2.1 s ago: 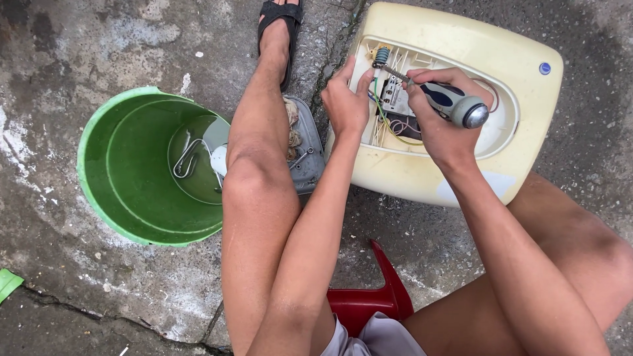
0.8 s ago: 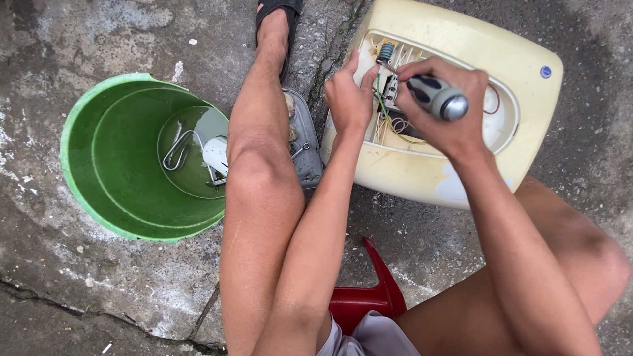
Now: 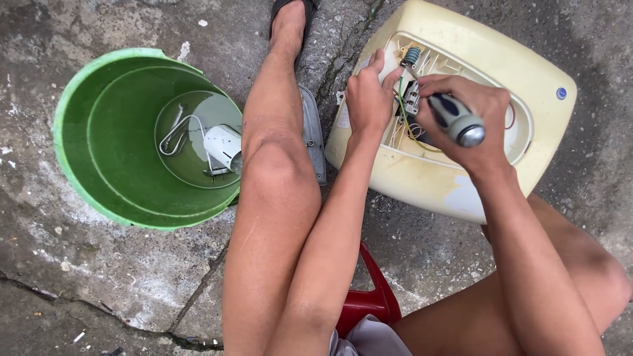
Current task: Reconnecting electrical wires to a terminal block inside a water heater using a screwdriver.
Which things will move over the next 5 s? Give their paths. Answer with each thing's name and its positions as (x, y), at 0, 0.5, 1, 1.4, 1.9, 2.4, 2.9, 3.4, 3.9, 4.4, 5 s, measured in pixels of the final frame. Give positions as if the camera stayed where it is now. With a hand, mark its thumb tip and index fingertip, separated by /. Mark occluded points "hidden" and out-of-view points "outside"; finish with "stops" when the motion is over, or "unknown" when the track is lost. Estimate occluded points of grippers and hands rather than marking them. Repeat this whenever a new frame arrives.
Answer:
gray and navy screwdriver: (447, 110) (481, 79) (489, 76) (478, 78) (475, 83) (440, 122) (445, 122) (413, 132) (484, 101) (429, 120) (451, 116)
left hand: (401, 71)/(378, 49) (407, 74)/(375, 67) (390, 74)/(413, 11) (392, 76)/(435, 7) unknown
right hand: (418, 102)/(421, 96) (439, 74)/(443, 72) (451, 69)/(452, 70) (447, 71)/(445, 72) (441, 72)/(440, 73) (418, 110)/(418, 108) (424, 108)/(429, 106) (398, 120)/(403, 120) (468, 96)/(473, 88) (409, 105)/(416, 106) (432, 103)/(441, 99)

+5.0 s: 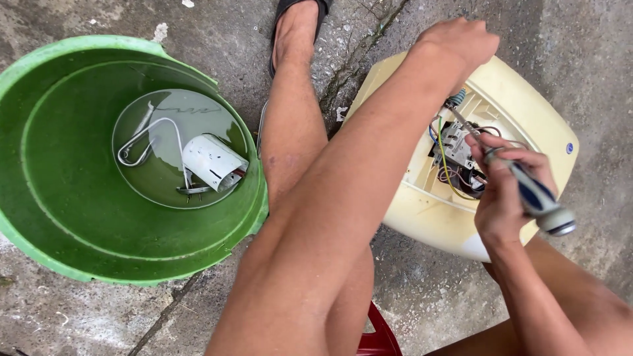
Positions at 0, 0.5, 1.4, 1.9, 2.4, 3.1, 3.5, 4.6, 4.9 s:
gray and navy screwdriver: (515, 177) (480, 195) (532, 156) (534, 164) (556, 178) (530, 177) (517, 175) (504, 153) (509, 159)
left hand: (441, 81)/(476, 58) (431, 105)/(479, 53) (444, 68)/(477, 57) (423, 83)/(477, 49) (476, 117)/(466, 127) (486, 119)/(494, 130) (478, 118)/(489, 132) (474, 103)/(487, 118) (473, 112)/(490, 112)
right hand: (493, 159)/(505, 158) (466, 172)/(462, 157) (501, 131)/(497, 125) (505, 140)/(497, 134) (532, 149)/(548, 153) (544, 178)/(580, 169) (527, 217)/(537, 172) (520, 143)/(537, 139) (503, 188)/(531, 140)

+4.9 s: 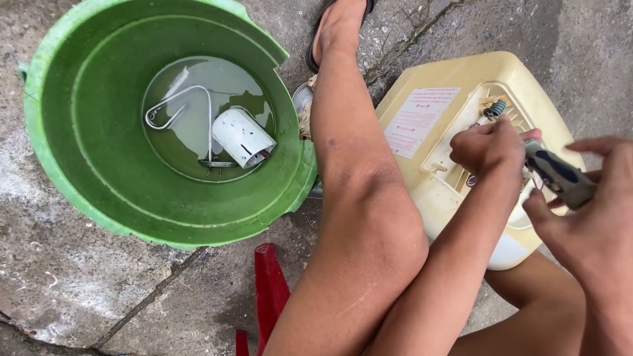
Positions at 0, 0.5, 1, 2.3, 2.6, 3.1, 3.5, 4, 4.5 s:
gray and navy screwdriver: (547, 166) (541, 155) (562, 148) (560, 159) (555, 157) (559, 150) (552, 162) (551, 157) (561, 150)
left hand: (506, 123)/(523, 125) (496, 118)/(525, 130) (504, 116)/(519, 126) (520, 122)/(528, 124) (512, 116)/(529, 118) (517, 118)/(531, 118) (512, 120)/(527, 119) (528, 107)/(526, 114) (526, 108)/(528, 114)
right hand: (536, 192)/(571, 151) (563, 148)/(572, 160) (550, 158)/(597, 142) (572, 183)/(598, 157) (596, 142)/(611, 145) (555, 165)/(583, 135) (540, 157)/(579, 161) (592, 148)/(600, 150) (579, 162)/(604, 151)

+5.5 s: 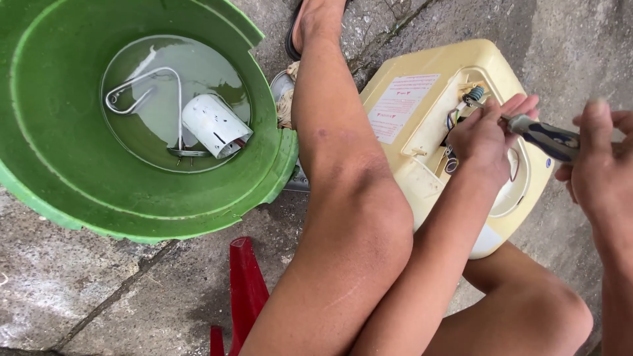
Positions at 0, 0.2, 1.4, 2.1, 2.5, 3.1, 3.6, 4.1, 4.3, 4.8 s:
gray and navy screwdriver: (540, 135) (537, 136) (534, 145) (548, 134) (537, 125) (523, 135) (538, 129) (551, 117) (566, 124) (541, 130)
left hand: (494, 96)/(511, 100) (496, 100)/(503, 105) (494, 102)/(509, 104) (495, 92)/(512, 94) (487, 90)/(497, 90) (484, 96)/(494, 98) (470, 91)/(476, 94) (476, 85)/(483, 87) (467, 94)/(470, 96) (460, 93)/(469, 89)
right hand: (588, 100)/(578, 120) (516, 166)/(555, 122) (559, 126)/(564, 169) (563, 109)/(559, 149) (313, 21)/outside (324, 20)/outside (530, 167)/(553, 124) (560, 107)/(564, 140) (562, 131)/(592, 101) (540, 130)/(532, 144)

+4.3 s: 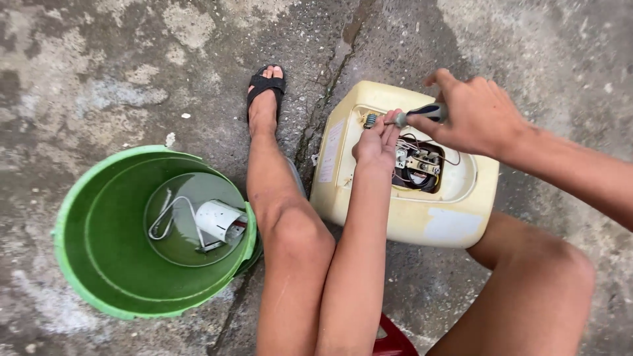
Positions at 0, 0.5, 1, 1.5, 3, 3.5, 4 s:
gray and navy screwdriver: (419, 115) (409, 126) (397, 119) (397, 110) (487, 243) stops
left hand: (379, 119)/(386, 117) (373, 121)/(380, 114) (374, 115)/(380, 110) (377, 113)/(389, 106) (457, 224)/(454, 198) (278, 251)/(281, 246) (276, 227)/(274, 219)
right hand: (414, 122)/(430, 90) (404, 127)/(415, 136) (423, 125)/(406, 112) (388, 114)/(409, 103) (481, 209)/(470, 203) (499, 209)/(489, 211) (499, 217)/(491, 218)

